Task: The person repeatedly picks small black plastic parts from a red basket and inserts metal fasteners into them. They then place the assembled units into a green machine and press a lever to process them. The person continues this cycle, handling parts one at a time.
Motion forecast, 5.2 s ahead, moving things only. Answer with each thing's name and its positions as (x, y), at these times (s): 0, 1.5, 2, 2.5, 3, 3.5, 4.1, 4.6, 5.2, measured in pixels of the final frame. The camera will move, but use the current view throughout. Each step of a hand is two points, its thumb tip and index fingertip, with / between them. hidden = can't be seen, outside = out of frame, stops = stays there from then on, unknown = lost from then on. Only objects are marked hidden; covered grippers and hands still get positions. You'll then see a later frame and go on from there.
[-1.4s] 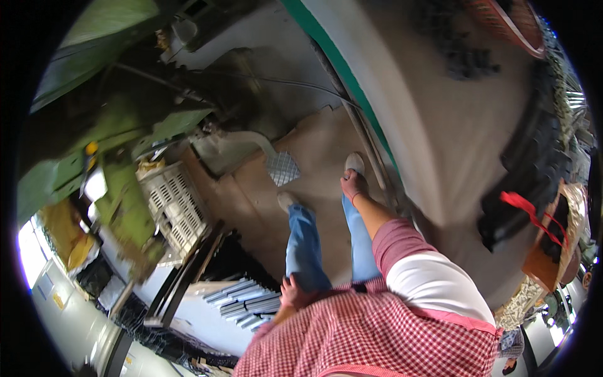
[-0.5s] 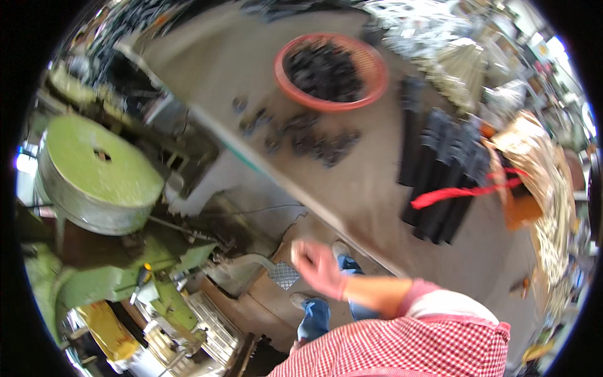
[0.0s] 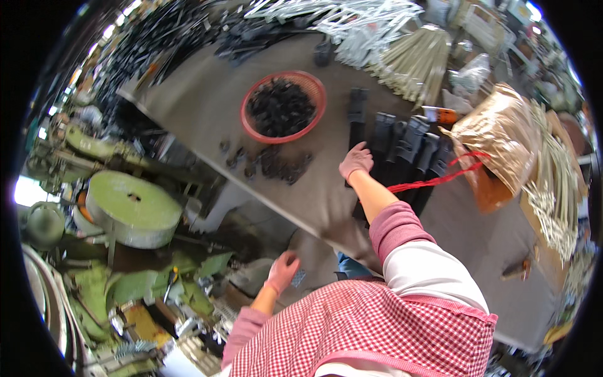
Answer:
black tube with grey joint: (356, 138) (244, 315) (226, 331) (200, 338) (199, 347) (185, 353) (190, 343) (192, 345) (251, 366)
small black plastic clip: hidden (193, 272) (188, 279) (215, 327) (198, 334) (181, 332) (189, 322) (187, 311) hidden
left hand: (299, 261)/(295, 255) (259, 333)/(233, 302) (239, 343)/(208, 322) (220, 343)/(197, 333) (219, 347)/(196, 341) (201, 347)/(184, 349) (207, 342)/(194, 341) (204, 339)/(194, 337) (248, 355)/(253, 351)
right hand: (344, 163)/(365, 148) (201, 266)/(197, 261) (193, 281)/(192, 278) (224, 330)/(224, 323) (201, 332)/(204, 329) (183, 331)/(182, 327) (191, 320)/(191, 317) (192, 308)/(191, 307) (240, 321)/(244, 321)

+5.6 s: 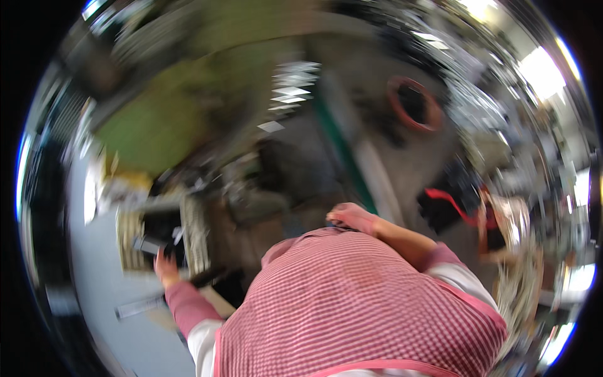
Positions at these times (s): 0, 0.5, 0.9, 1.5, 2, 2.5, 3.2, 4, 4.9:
black tube with grey joint: hidden (454, 179) (451, 163) (370, 123) (379, 103) (310, 161) (232, 204) (227, 214) (238, 267)
small black plastic clip: hidden hidden hidden (393, 151) (390, 122) (312, 151) (236, 174) (238, 178) hidden
red plastic ribbon: (457, 207) (471, 215) (471, 201) (442, 201) stops
left hand: (164, 251)/(166, 246) (284, 230)/(280, 223) (362, 173)/(362, 167) (347, 127)/(344, 131) (354, 135)/(334, 93) (306, 194)/(276, 159) (243, 215)/(208, 194) (246, 217)/(217, 200) (270, 263)/(251, 239)
right hand: (331, 213)/(332, 216) (425, 192)/(436, 193) (423, 186)/(422, 182) (386, 157)/(392, 156) (397, 129)/(388, 119) (323, 152)/(328, 156) (245, 172)/(241, 169) (249, 174)/(247, 175) (291, 212)/(287, 213)

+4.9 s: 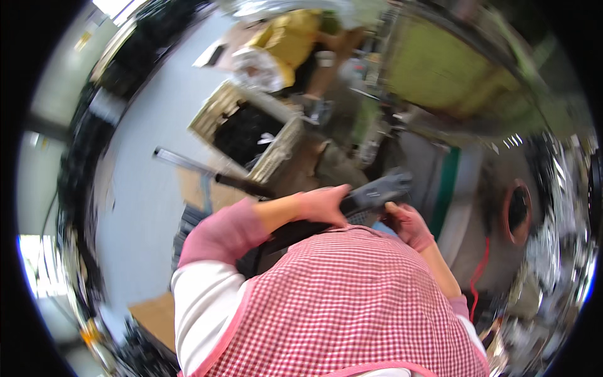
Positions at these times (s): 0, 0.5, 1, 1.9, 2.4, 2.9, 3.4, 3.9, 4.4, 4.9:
black tube with grey joint: (341, 206) (257, 145) hidden hidden hidden hidden hidden hidden hidden hidden
black tube with grey joint: (484, 297) (484, 297) (484, 297) (493, 238) (474, 181) (450, 170) (432, 186) (432, 195) (443, 187) (442, 180)
small black plastic clip: hidden hidden hidden hidden (480, 229) (472, 242) (471, 233) (468, 222) (464, 205) (453, 192)
red plastic ribbon: (475, 278) (475, 278) (486, 305) (477, 365) hidden hidden hidden hidden hidden hidden
left hand: (344, 225)/(342, 194) (267, 157)/(264, 160) (363, 189)/(358, 182) (498, 217)/(500, 208) (491, 175)/(483, 170) (460, 188)/(453, 156) (433, 206)/(430, 176) (435, 212)/(432, 184) (447, 203)/(447, 187) (455, 193)/(445, 175)
right hand: (393, 202)/(388, 200) (450, 263)/(453, 263) (474, 307)/(472, 304) (467, 248)/(474, 244) (478, 231)/(483, 227) (471, 241)/(474, 241) (472, 244)/(479, 241) (469, 243)/(474, 241) (461, 212)/(464, 198) (446, 200)/(454, 182)

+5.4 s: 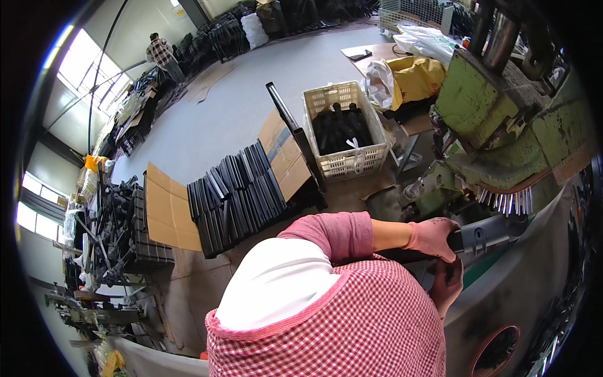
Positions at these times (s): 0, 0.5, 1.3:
black tube with grey joint: (448, 241) (434, 223) (413, 209)
small black plastic clip: (437, 269) (454, 257) (433, 207)
left hand: (450, 259)/(452, 243) (429, 240)/(439, 204) (407, 225)/(416, 189)
right hand: (443, 260)/(450, 252) (450, 255)/(449, 250) (438, 217)/(439, 220)

